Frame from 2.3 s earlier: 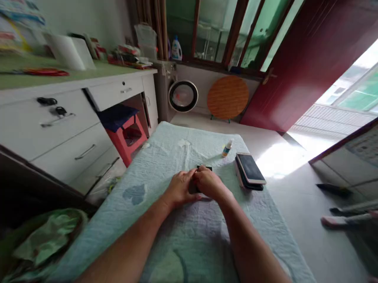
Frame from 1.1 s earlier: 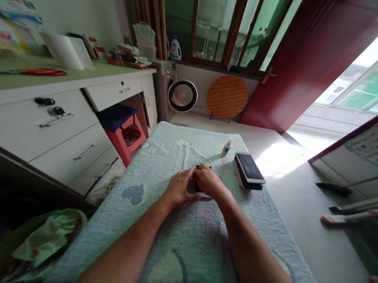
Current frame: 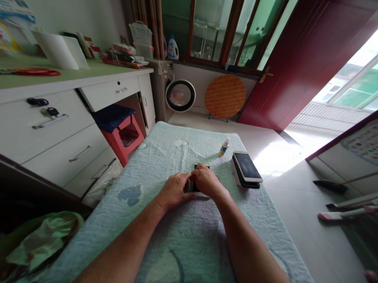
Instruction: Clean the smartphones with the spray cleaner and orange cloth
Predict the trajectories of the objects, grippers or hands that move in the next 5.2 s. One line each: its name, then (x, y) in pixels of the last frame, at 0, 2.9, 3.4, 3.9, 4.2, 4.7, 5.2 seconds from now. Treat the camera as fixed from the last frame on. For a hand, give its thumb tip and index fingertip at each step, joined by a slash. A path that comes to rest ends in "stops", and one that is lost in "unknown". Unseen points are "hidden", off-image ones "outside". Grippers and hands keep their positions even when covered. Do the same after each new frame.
right hand: (194, 177)/(192, 182) (196, 168)/(193, 169) (195, 165)/(194, 167) (195, 167)/(194, 170) (194, 174)/(194, 177) (199, 173)/(196, 176) (209, 170)/(205, 171)

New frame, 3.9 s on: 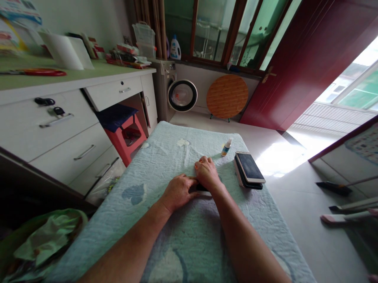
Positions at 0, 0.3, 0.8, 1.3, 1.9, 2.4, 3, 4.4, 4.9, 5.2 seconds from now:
white smartphone: (204, 182) (204, 182) (204, 182) (204, 182) (204, 182) (204, 182) (204, 182) (196, 169) (197, 176) (198, 178)
left hand: (203, 195)/(202, 187) (203, 195)/(202, 188) (201, 196)/(200, 187) (204, 196)/(199, 180) (204, 197)/(201, 181) (204, 196)/(200, 179) (202, 198)/(197, 181) (197, 181)/(197, 169) (193, 182)/(192, 169) (194, 187)/(192, 169)
right hand: (197, 167)/(196, 170) (196, 174)/(196, 177) (202, 173)/(198, 176) (212, 170)/(208, 171) (213, 171)/(210, 171) (214, 170)/(210, 170) (221, 173)/(217, 175) (204, 175)/(204, 170) (207, 174)/(208, 175) (207, 176)/(206, 177)

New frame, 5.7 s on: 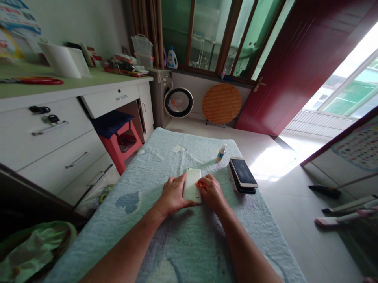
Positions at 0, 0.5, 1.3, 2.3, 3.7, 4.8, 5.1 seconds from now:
small orange cloth: (200, 186) (197, 192) (196, 194) (200, 198) (202, 198) (198, 197) (197, 195)
left hand: (194, 204)/(189, 173) (196, 205)/(190, 177) (196, 200)/(190, 185) (200, 201)/(190, 187) (199, 201)/(191, 187) (189, 195)/(190, 189) (187, 193)/(190, 189)
right hand: (200, 186)/(197, 187) (196, 192)/(195, 194) (195, 195)/(193, 198) (201, 200)/(197, 202) (202, 199)/(197, 201) (196, 198)/(194, 201) (196, 196)/(195, 198)

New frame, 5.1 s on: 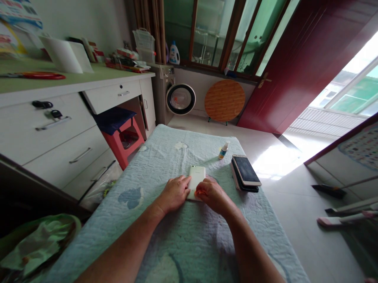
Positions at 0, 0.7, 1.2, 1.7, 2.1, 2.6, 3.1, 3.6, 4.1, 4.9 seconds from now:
right hand: (198, 193)/(197, 195) (196, 196)/(195, 199) (195, 193)/(195, 197) (200, 195)/(200, 197) (194, 192)/(195, 197) (196, 191)/(196, 196) (197, 189)/(198, 194) (192, 193)/(191, 199) (189, 194)/(189, 199) (191, 195)/(191, 201)

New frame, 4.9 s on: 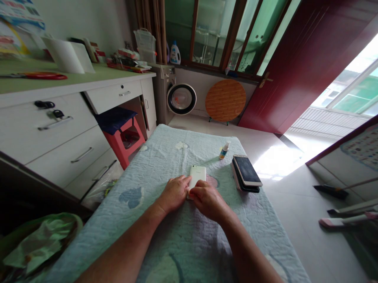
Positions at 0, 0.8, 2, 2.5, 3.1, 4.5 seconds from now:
right hand: (192, 194)/(191, 201) (192, 196)/(190, 199) (193, 196)/(192, 199) (203, 197)/(202, 199) (191, 197)/(189, 200) (195, 196)/(193, 197)

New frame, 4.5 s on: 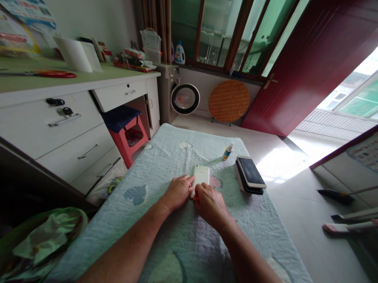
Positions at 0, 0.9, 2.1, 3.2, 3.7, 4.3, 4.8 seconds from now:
left hand: (192, 187)/(194, 187) (192, 187)/(195, 187) (192, 189)/(198, 180) (195, 197)/(198, 181) stops
right hand: (198, 196)/(197, 197) (197, 196)/(196, 195) (196, 197)/(194, 195) (202, 198)/(201, 198) (198, 198)/(196, 194) (208, 199)/(206, 199) (197, 198)/(194, 195)

